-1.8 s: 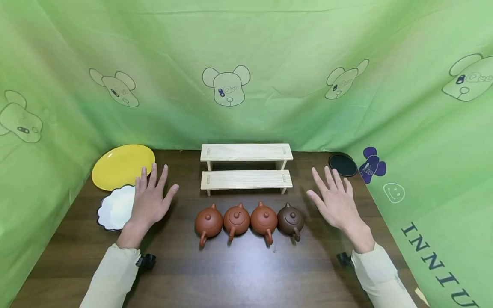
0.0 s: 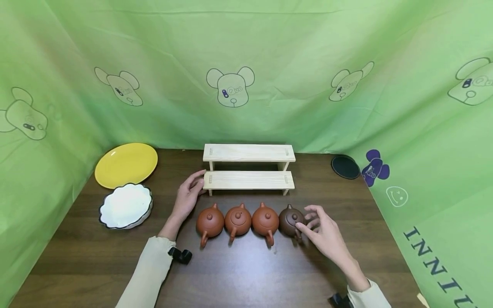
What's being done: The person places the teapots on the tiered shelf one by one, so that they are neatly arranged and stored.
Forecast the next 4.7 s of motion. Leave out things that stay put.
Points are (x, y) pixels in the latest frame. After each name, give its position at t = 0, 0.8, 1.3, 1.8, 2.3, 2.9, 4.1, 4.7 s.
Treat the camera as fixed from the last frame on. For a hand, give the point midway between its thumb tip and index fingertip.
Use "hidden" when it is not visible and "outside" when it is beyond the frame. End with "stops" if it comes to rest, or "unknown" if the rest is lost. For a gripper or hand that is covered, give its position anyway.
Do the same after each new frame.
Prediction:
dark brown clay teapot: (292, 222) (292, 222) (292, 221) (292, 222) (292, 221) (295, 217) (289, 192) (268, 180)
right hand: (305, 218) (304, 236) (300, 238) (298, 239) (299, 238) (302, 233) (295, 208) (274, 195)

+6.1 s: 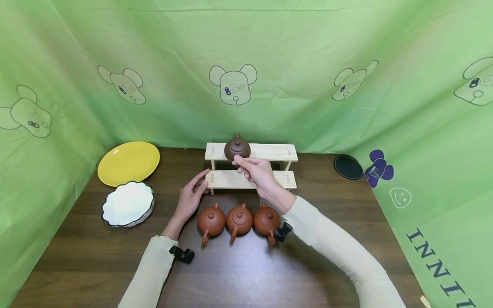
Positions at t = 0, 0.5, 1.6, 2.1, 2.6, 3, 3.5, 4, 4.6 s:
right hand: (237, 159) (233, 154) (231, 152) (241, 152) (250, 157) (255, 167) (263, 194) (269, 211) (280, 226)

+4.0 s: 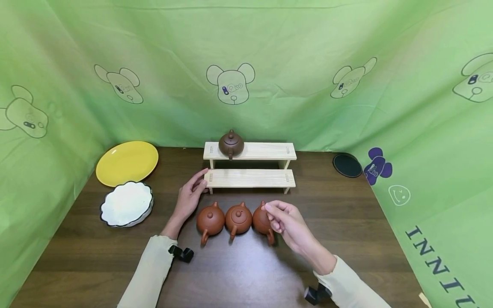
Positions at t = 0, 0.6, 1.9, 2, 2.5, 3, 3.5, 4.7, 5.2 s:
smooth red clay teapot: (264, 220) (264, 220) (266, 219) (266, 219) (265, 219) (265, 220) (266, 219) (275, 205) (279, 186)
right hand: (267, 210) (279, 225) (272, 242) (271, 241) (268, 241) (268, 241) (269, 240) (279, 226) (286, 204)

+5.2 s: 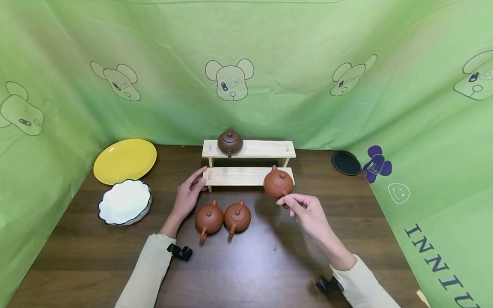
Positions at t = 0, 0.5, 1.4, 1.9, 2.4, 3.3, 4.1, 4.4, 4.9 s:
smooth red clay teapot: (278, 184) (277, 166) (270, 150) (270, 147) (268, 143) stops
right hand: (285, 203) (285, 184) (274, 164) (272, 159) (272, 155) (268, 156) (269, 157) (273, 157) (278, 161)

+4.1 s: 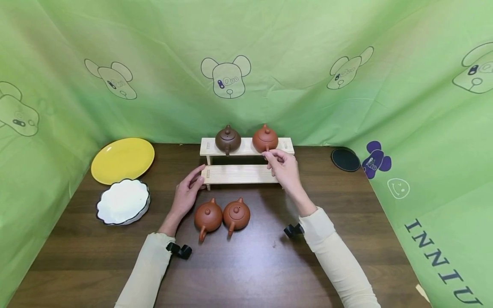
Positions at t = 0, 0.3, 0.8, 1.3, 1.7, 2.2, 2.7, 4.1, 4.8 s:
right hand: (267, 154) (271, 155) (277, 159) (280, 169) (279, 184) (276, 201) (266, 217) (240, 241) (237, 240)

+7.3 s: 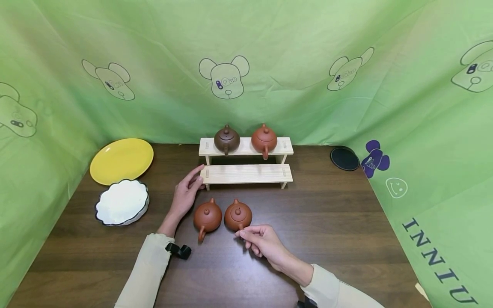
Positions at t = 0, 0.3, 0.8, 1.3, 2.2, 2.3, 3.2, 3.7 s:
red clay teapot with ringed lid: (238, 216) (238, 216) (240, 213) (241, 198) (231, 181) (230, 181) (226, 175) (225, 171)
right hand: (240, 236) (241, 236) (243, 232) (242, 219) (230, 198) (229, 196) (223, 188) (222, 183)

